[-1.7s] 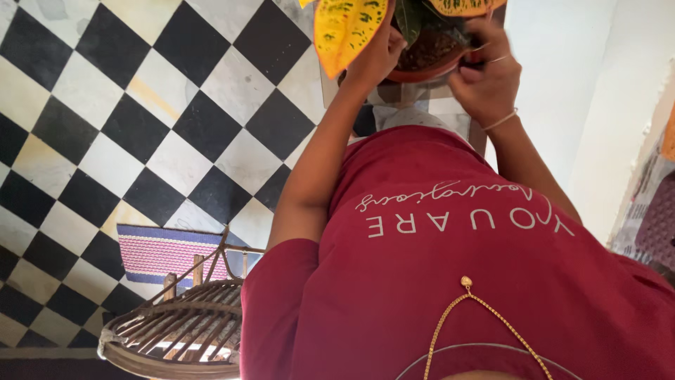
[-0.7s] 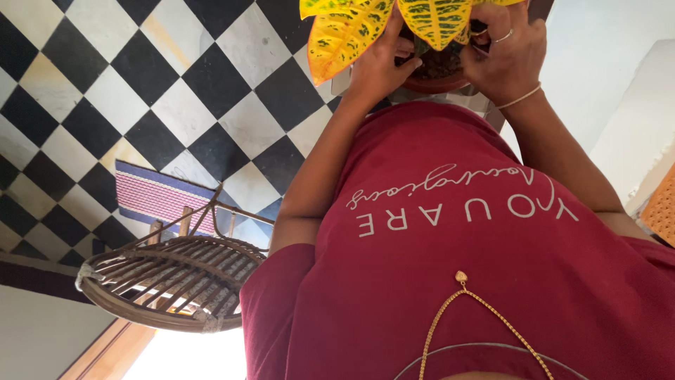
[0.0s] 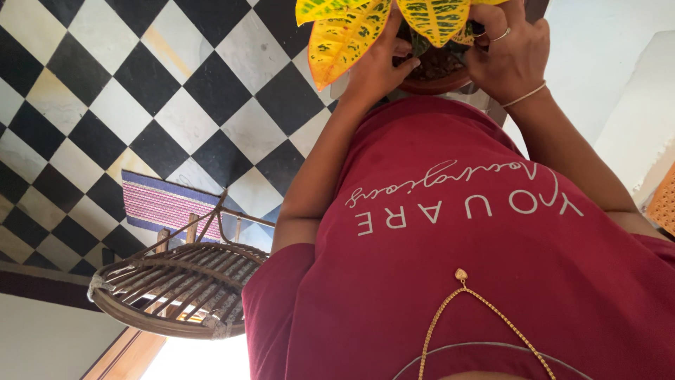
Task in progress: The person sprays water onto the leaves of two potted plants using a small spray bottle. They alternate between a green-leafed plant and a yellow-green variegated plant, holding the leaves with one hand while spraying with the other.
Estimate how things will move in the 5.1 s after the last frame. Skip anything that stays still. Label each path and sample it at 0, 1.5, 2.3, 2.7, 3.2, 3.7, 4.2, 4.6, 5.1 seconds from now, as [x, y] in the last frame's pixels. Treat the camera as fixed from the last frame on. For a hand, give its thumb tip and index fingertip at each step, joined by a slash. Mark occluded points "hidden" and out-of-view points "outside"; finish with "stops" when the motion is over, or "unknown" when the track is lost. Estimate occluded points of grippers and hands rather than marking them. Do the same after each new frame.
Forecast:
small dark spray bottle with gold collar: [481, 38] [497, 26] [467, 15] [467, 10] [504, 17] [540, 81] [526, 234] [553, 295] [478, 308]
left hand: [417, 63]/[392, 2] [405, 37]/outside [398, 20]/outside [397, 22]/outside [403, 27]/outside [407, 77]/[397, 41] [461, 238]/[477, 206] [485, 288]/[508, 254] [435, 324]/[441, 283]
right hand: [487, 49]/[480, 26] [497, 35]/[497, 15] [468, 23]/outside [468, 14]/outside [504, 22]/[504, 1] [532, 45]/outside [545, 203]/[531, 195] [580, 270]/[574, 259] [489, 282]/[494, 276]

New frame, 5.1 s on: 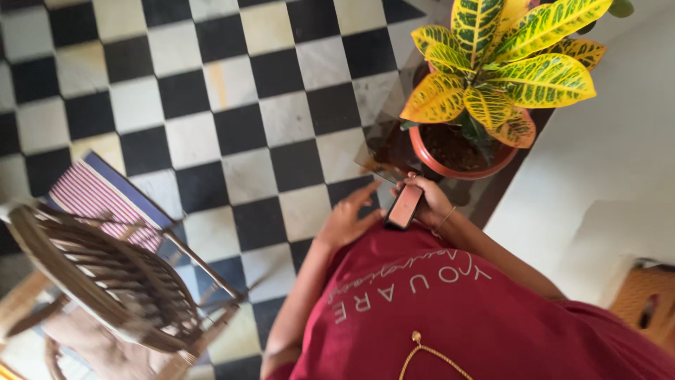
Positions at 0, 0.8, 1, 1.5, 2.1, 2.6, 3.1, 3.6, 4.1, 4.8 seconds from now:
small dark spray bottle with gold collar: [405, 205] [351, 183] [328, 177] [241, 185] [140, 85] outside outside outside hidden hidden
left hand: [383, 215]/[378, 180] [360, 215]/[335, 165] [342, 206]/[320, 157] [268, 215]/[249, 167] [196, 107]/[149, 42] outside outside unknown
right hand: [408, 179]/[409, 175] [358, 157]/[365, 119] [333, 161]/[348, 101] [239, 215]/[236, 137] [112, 116]/[60, 27] outside outside outside unknown

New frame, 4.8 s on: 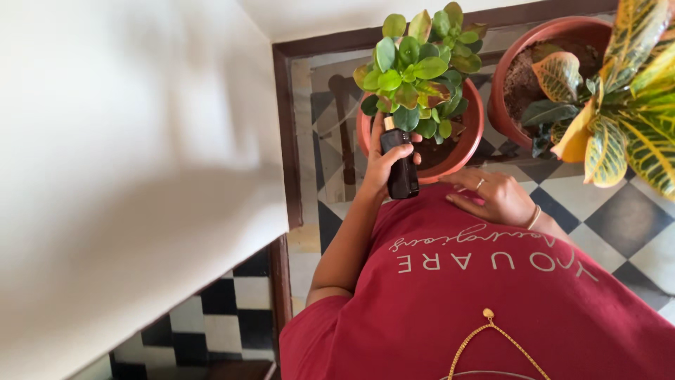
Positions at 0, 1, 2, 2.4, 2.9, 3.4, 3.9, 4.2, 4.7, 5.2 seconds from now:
small dark spray bottle with gold collar: [399, 160] [405, 157] [397, 151] [390, 157] [372, 150] [367, 132] [364, 113] [362, 112] [400, 139] [434, 146]
left hand: [408, 148]/[384, 104] [422, 141]/[413, 94] [404, 129]/[391, 85] [401, 132]/[372, 95] [387, 134]/[357, 105] [376, 118]/[357, 93] [374, 100]/[356, 73] [375, 100]/[352, 74] [396, 124]/[384, 90] [453, 140]/[418, 99]
right hand: [450, 199]/[443, 178] [447, 214]/[445, 199] [451, 178]/[447, 161] [451, 169]/[446, 155] [450, 173]/[444, 158] [450, 173]/[445, 158] [452, 173]/[444, 157] [452, 171]/[444, 156] [445, 170]/[444, 125] [434, 170]/[437, 112]

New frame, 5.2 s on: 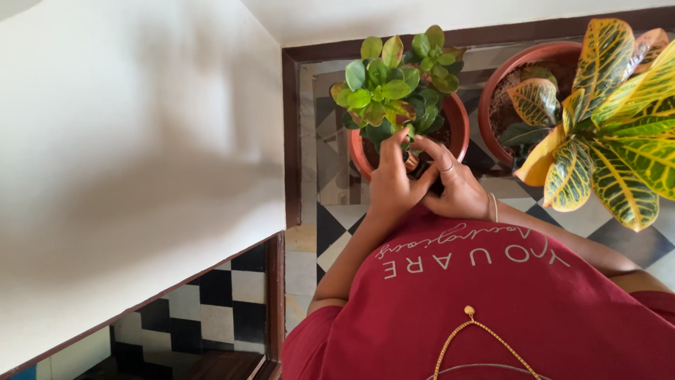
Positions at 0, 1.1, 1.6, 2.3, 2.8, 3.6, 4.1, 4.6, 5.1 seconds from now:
small dark spray bottle with gold collar: [419, 171] [502, 148] [492, 144] [491, 152] [504, 156] [486, 68] [467, 61] [484, 72] [486, 162]
left hand: [437, 166]/[404, 126] [401, 163]/[406, 157] [400, 156]/[406, 156] [400, 150]/[401, 153] [399, 150]/[403, 151] [396, 148]/[399, 148] [392, 148]/[400, 145] [391, 150]/[400, 147] [390, 157]/[399, 154]
right hand: [419, 192]/[421, 139] [483, 151]/[505, 117] [481, 147]/[494, 124] [480, 152]/[489, 131] [490, 147]/[511, 134] [476, 75]/[442, 57] [468, 71]/[431, 47] [487, 78]/[457, 54] [469, 146]/[502, 119]

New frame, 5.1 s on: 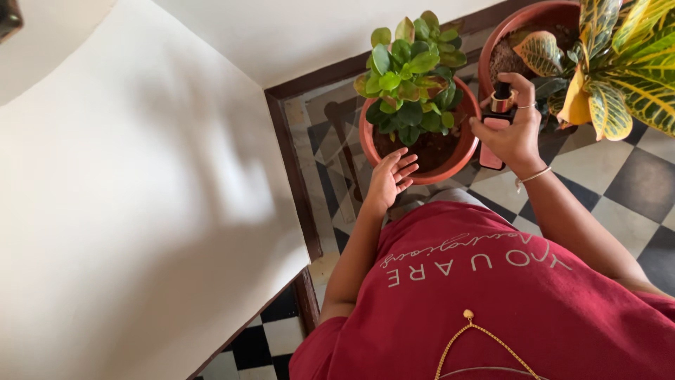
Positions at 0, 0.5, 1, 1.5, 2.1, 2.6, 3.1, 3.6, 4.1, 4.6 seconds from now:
small dark spray bottle with gold collar: [496, 131] [492, 130] [470, 150] [473, 152] [483, 146] [500, 135] [509, 135] [517, 144] [519, 154] [508, 127]
left hand: [397, 154]/[406, 150] [400, 158]/[408, 154] [398, 154]/[406, 150] [402, 153]/[408, 152] [403, 153]/[412, 151] [404, 156]/[412, 153] [404, 157]/[412, 155] [404, 157]/[413, 154] [408, 152]/[417, 149] [412, 147]/[413, 151]
right hand: [473, 120]/[499, 83] [473, 129]/[490, 110] [459, 154]/[462, 135] [462, 156]/[465, 136] [467, 148]/[480, 125] [481, 132]/[499, 115] [488, 130]/[510, 115] [499, 137]/[523, 125] [492, 142]/[519, 131] [487, 125]/[506, 107]

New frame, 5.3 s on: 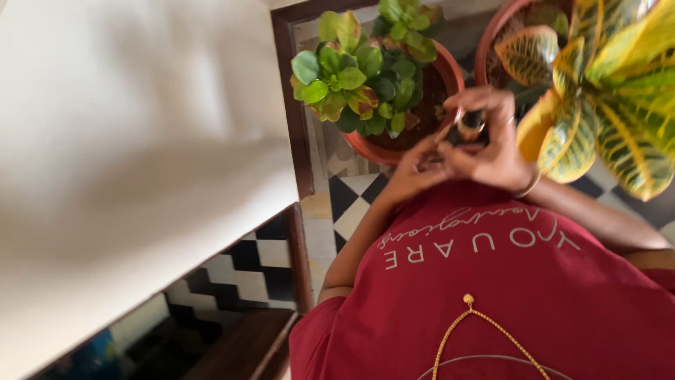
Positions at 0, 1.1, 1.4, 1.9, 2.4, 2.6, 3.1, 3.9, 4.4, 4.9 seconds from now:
small dark spray bottle with gold collar: [464, 132] [420, 154] [384, 166] [344, 160] [337, 152] [350, 159] [351, 160] [336, 187] [352, 208] [350, 194]
left hand: [447, 173]/[448, 139] [419, 139]/[418, 122] [380, 161]/[369, 110] [321, 137]/[316, 104] [327, 121]/[351, 116] [345, 128]/[367, 130] [351, 136]/[368, 138] [336, 177]/[342, 151] [358, 199]/[358, 171] [357, 180]/[327, 146]
right hand: [443, 144]/[469, 106] [448, 162]/[438, 123] [432, 162]/[419, 119] [406, 165]/[394, 127] [424, 166]/[423, 134] [414, 173]/[414, 133] [416, 194]/[407, 159] [413, 191]/[423, 141] [445, 298]/[458, 296] [509, 210]/[510, 209]

